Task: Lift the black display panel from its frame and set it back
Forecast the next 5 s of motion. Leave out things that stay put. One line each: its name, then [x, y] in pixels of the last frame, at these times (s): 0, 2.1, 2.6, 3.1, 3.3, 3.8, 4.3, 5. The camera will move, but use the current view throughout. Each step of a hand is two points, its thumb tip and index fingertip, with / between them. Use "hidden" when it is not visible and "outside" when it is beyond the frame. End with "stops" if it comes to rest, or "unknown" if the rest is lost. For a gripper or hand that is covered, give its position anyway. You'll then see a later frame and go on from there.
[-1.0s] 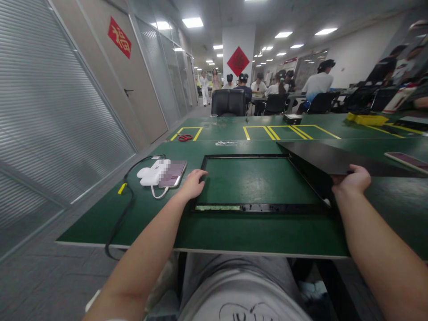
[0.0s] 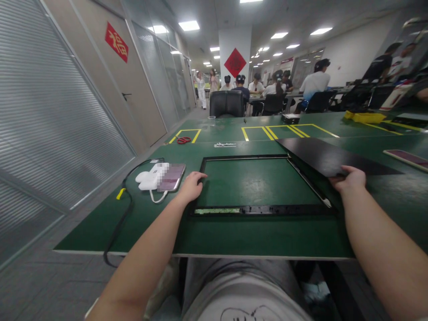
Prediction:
black display panel: hidden [262, 169] [242, 169] [244, 167] [253, 166] [255, 167] [256, 170] [255, 172]
left hand: [200, 185]/[208, 179] [193, 166]/[197, 158] [183, 162]/[185, 157] [191, 163]/[188, 157] [197, 166]/[193, 160] [200, 169]/[196, 162] [202, 172]/[198, 165] [207, 179]/[201, 167]

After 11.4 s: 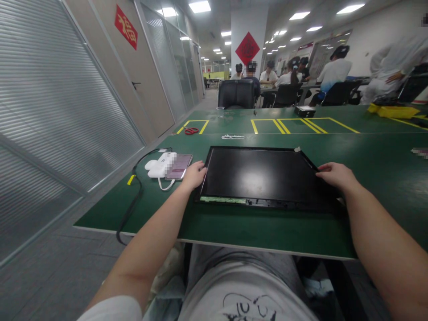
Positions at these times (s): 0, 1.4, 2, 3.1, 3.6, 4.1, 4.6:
black display panel: [261, 173] [261, 170] [260, 170] [261, 167] [261, 166] [260, 165] [262, 152]
left hand: [205, 169]/[209, 168] [207, 163]/[204, 158] [210, 162]/[205, 159] [212, 160]/[204, 154] [209, 159]/[201, 148] [213, 157]/[196, 143] [201, 152]/[189, 142]
right hand: [315, 174]/[317, 172] [307, 173]/[316, 172] [308, 173]/[315, 172] [308, 173]/[315, 172] [309, 170]/[314, 166] [311, 165]/[312, 169] [321, 156]/[316, 147]

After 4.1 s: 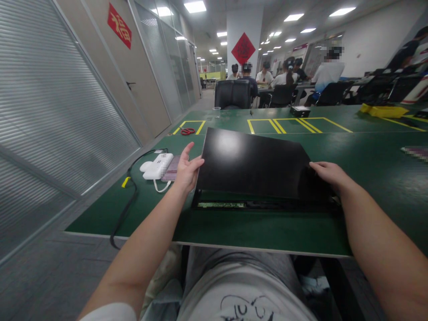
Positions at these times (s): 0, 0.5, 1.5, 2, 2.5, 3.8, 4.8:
black display panel: [257, 165] [258, 152] [283, 156] [327, 145] hidden [338, 150] [317, 146]
left hand: [209, 158]/[192, 143] [197, 153]/[185, 142] [200, 156]/[202, 152] [204, 173]/[205, 164] [206, 176]/[209, 168] [208, 177]/[211, 172] [205, 168]/[206, 164]
right hand: [307, 164]/[308, 168] [316, 155]/[311, 146] [342, 152]/[337, 143] [352, 153]/[366, 149] unknown

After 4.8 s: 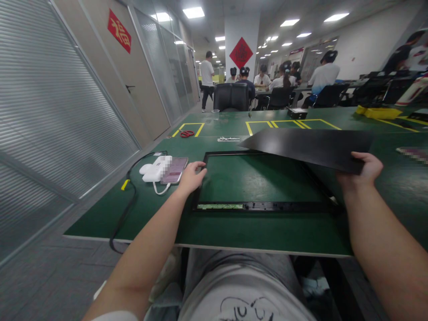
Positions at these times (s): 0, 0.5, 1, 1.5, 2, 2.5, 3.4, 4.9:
black display panel: [314, 147] [279, 142] [264, 141] [260, 159] [260, 166] stops
left hand: [205, 170]/[205, 166] [207, 164]/[204, 157] [204, 161]/[195, 158] [211, 167]/[200, 168] [215, 172]/[205, 165] [215, 172]/[206, 162] [215, 175]/[205, 163] [213, 176]/[205, 165]
right hand: [351, 154]/[358, 150] [340, 153]/[341, 142] [317, 164]/[318, 144] [311, 167]/[308, 157] [307, 168]/[305, 163] [306, 168]/[306, 163] [302, 170]/[304, 165] [301, 171]/[304, 166]

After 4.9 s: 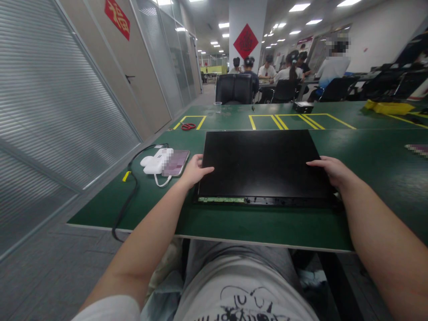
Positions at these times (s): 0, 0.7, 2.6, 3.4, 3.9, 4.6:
black display panel: [261, 162] [262, 162] [259, 170] stops
left hand: [215, 169]/[206, 158] [214, 170]/[206, 158] [214, 175]/[210, 167] [214, 175]/[210, 167] [208, 169]/[204, 160] [203, 169]/[204, 167]

